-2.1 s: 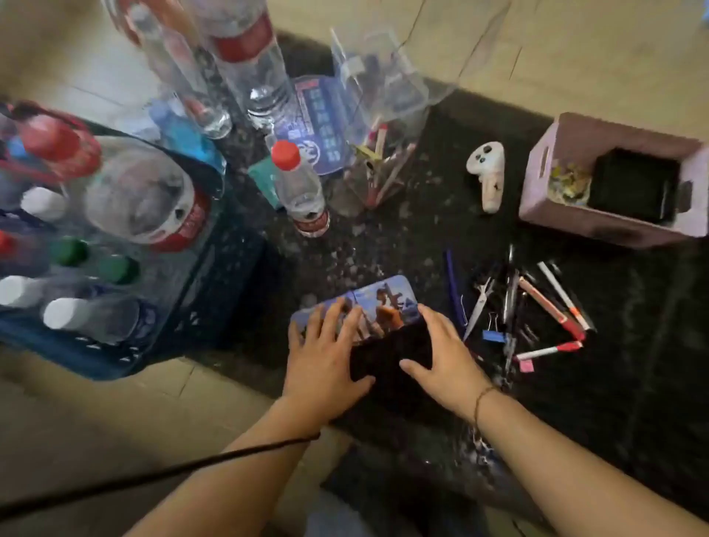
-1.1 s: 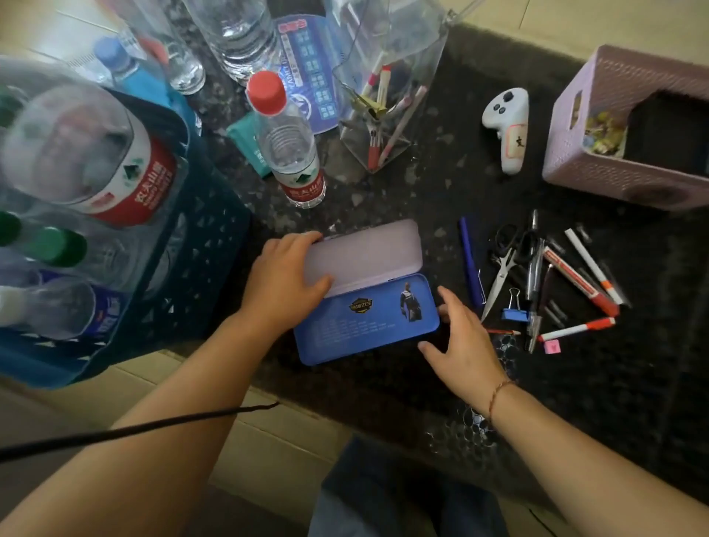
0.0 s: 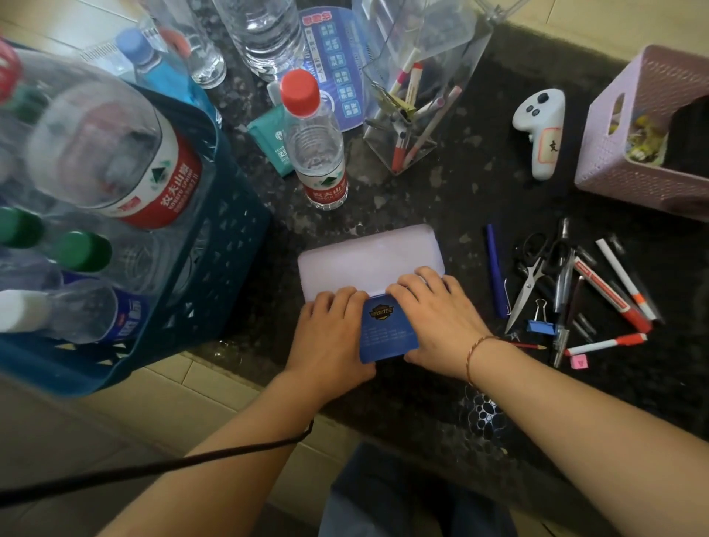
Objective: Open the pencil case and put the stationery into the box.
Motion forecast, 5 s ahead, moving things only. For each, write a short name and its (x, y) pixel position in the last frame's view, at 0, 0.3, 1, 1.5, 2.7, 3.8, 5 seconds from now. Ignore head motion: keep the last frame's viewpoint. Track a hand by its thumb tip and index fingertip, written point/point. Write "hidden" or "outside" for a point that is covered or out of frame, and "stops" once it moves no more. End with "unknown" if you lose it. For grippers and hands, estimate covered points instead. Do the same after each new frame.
hinged tin pencil case: (373, 286) (374, 287) (386, 295) (388, 291) (376, 298) (374, 304) (396, 309)
blue inner tray: (385, 324) (386, 327) (484, 370) (596, 433) (613, 434) stops
dark blue fountain pen: (496, 270) (496, 270) (496, 270) (493, 269) (380, 307) (369, 307) (381, 313)
left hand: (376, 360)/(366, 299) (377, 361)/(366, 299) (444, 347)/(432, 299) (479, 307)/(501, 287) (348, 322)/(348, 312) (356, 320)/(349, 306) (358, 326)/(361, 306)
right hand: (401, 348)/(387, 289) (406, 354)/(390, 295) (496, 404)/(498, 335) (613, 504)/(616, 413) (398, 307)/(399, 297) (598, 315)/(598, 308) (631, 362)/(621, 333)

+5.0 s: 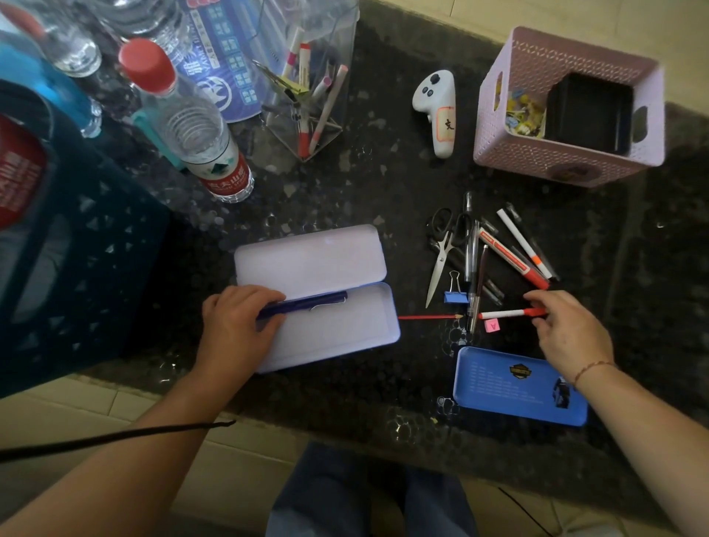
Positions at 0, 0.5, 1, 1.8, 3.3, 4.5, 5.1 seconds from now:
thick red marker: (513, 259) (513, 259) (513, 259) (505, 256) (328, 351) (318, 354) (318, 354)
thin white marker with red cap: (514, 313) (519, 304) (395, 295) (532, 331) stops
black-handled scissors: (442, 254) (442, 254) (442, 254) (442, 254) (442, 254) (440, 248) (311, 322)
left hand: (278, 319)/(279, 299) (276, 322)/(274, 293) (290, 361)/(282, 320) (295, 379)/(282, 296) (305, 369)/(305, 348) (292, 353)/(279, 309) (247, 348)/(242, 308)
right hand: (536, 318)/(525, 293) (547, 312)/(538, 299) (432, 300)/(420, 292) (510, 271)/(518, 261) (486, 299)/(484, 289) (428, 262)/(437, 281) (330, 307)/(331, 312)

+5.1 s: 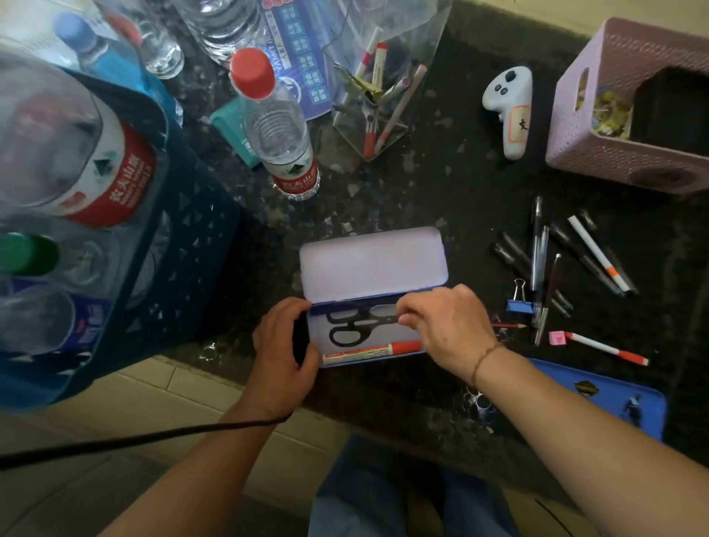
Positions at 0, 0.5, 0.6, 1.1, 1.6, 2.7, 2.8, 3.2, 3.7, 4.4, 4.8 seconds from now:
thin white marker with red cap: (607, 349) (607, 349) (607, 349) (607, 349) (607, 349) (602, 341) (619, 329) (412, 318) (398, 314) stops
black-handled scissors: (374, 322) (358, 331) (359, 331) (355, 333) (356, 331) (365, 334) stops
dark brown pen with silver end: (547, 299) (547, 299) (547, 299) (547, 299) (547, 299) (547, 299) (547, 299) (547, 299) (547, 299) (583, 292) (648, 277)
left hand: (313, 343)/(309, 304) (339, 344)/(336, 318) (338, 344)/(338, 322) (335, 344)/(334, 324) (334, 342)/(332, 323) (369, 371)/(362, 296) (371, 373)/(361, 295) (380, 353)/(366, 293) (388, 354)/(378, 304) (389, 365)/(368, 293) (389, 365)/(370, 295)
right hand: (395, 309)/(395, 314) (380, 326)/(378, 322) (384, 335)/(381, 331) (402, 302)/(403, 302) (437, 292)/(443, 298) (610, 350)/(606, 338) (631, 337)/(624, 326) (436, 314)/(425, 298) (426, 313)/(421, 309) (533, 277)/(546, 293) (579, 297)/(573, 294)

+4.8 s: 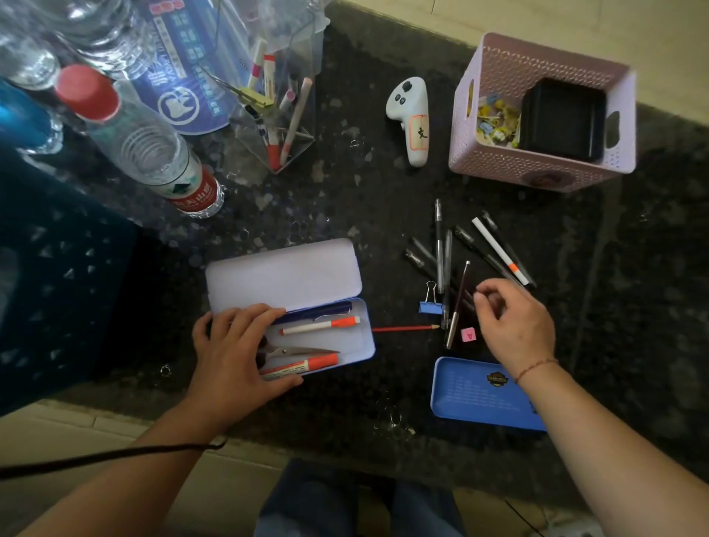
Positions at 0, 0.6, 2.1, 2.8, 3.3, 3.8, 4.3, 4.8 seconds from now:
blue inner tray: (495, 394) (495, 394) (495, 394) (495, 394) (495, 394) (495, 394) (500, 393) (304, 340)
blue binder clip: (430, 306) (424, 307) (352, 340) (352, 340) (352, 340) (352, 340) (352, 340) hidden
dark brown pen with silver end: (458, 304) (458, 304) (451, 307) (317, 327) (292, 334) (309, 333) (309, 333) hidden
left hand: (301, 381)/(281, 310) (299, 380)/(278, 310) (296, 380)/(272, 311) (259, 343)/(253, 306) (243, 344)/(230, 304) (232, 329)/(211, 287) (221, 316)/(209, 285) (215, 330)/(220, 314)
right hand: (479, 295)/(474, 293) (419, 317)/(423, 295) (448, 285)/(464, 303) (343, 329)/(346, 322) (315, 336)/(321, 327) (395, 336)/(399, 321) (491, 423)/(500, 365) (311, 378)/(291, 306)

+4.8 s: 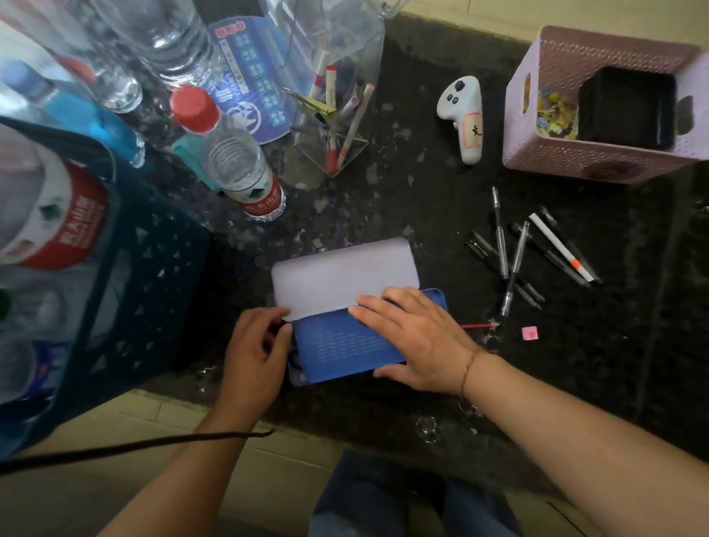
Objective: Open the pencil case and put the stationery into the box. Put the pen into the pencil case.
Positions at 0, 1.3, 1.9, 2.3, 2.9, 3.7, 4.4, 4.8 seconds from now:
hinged tin pencil case: (350, 303) (377, 352) (378, 368) (368, 378) (374, 361) (367, 389) (368, 368) (369, 373)
blue inner tray: (371, 335) (378, 385) (382, 379) (376, 386) stops
clear black gel pen: (515, 269) (521, 286) (439, 355) (377, 407) (367, 388) (342, 437) stops
clear black gel pen: (502, 272) (502, 272) (502, 272) (502, 272) (489, 281) (399, 361) (335, 423) (341, 454)
clear black gel pen: (500, 231) (500, 231) (500, 231) (500, 231) (500, 231) (500, 231) (500, 231) (444, 228)
left hand: (284, 326)/(288, 311) (307, 378)/(323, 361) (345, 383)/(319, 339) (352, 400)/(359, 378) (339, 373)/(344, 377) (343, 392)/(343, 362) (337, 387)/(329, 384) (334, 393)/(326, 387)
right hand: (376, 373)/(356, 303) (533, 297)/(509, 283) (541, 345)/(535, 330) (393, 384)/(391, 380) (476, 307)/(478, 302) (408, 359)/(402, 352) (352, 384)/(361, 374) (451, 233)/(441, 209)

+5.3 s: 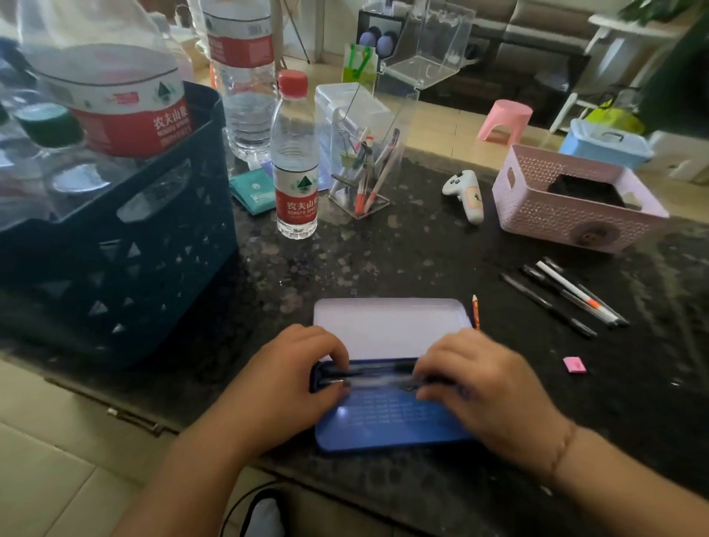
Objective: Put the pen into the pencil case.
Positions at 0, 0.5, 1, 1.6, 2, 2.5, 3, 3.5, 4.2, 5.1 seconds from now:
clear black gel pen: (393, 382) (396, 395) (408, 384) (408, 392) stops
clear black gel pen: (548, 304) (548, 304) (532, 292) (418, 392) (406, 400) (416, 399) (425, 398) (393, 405) (402, 399) (410, 403)
clear black gel pen: (566, 295) (566, 295) (566, 295) (566, 295) (566, 295) (566, 295) (566, 295) (566, 295) (551, 289) (436, 352)
left hand: (347, 389)/(345, 374) (338, 389)/(348, 374) (353, 399)/(352, 371) (346, 376)/(353, 350) (351, 383)/(352, 358) (347, 365)/(355, 340) (347, 364)/(356, 344) (362, 391)/(367, 355) (363, 404)/(361, 370) (391, 398)/(392, 384)
right hand: (417, 386)/(418, 373) (423, 397)/(425, 385) (524, 300)/(527, 294) (441, 406)/(440, 395) (432, 408)/(420, 394) (413, 387)/(398, 395) (345, 419)/(333, 408) (419, 404)/(414, 400) (558, 295)/(564, 294) (458, 323)/(458, 314)

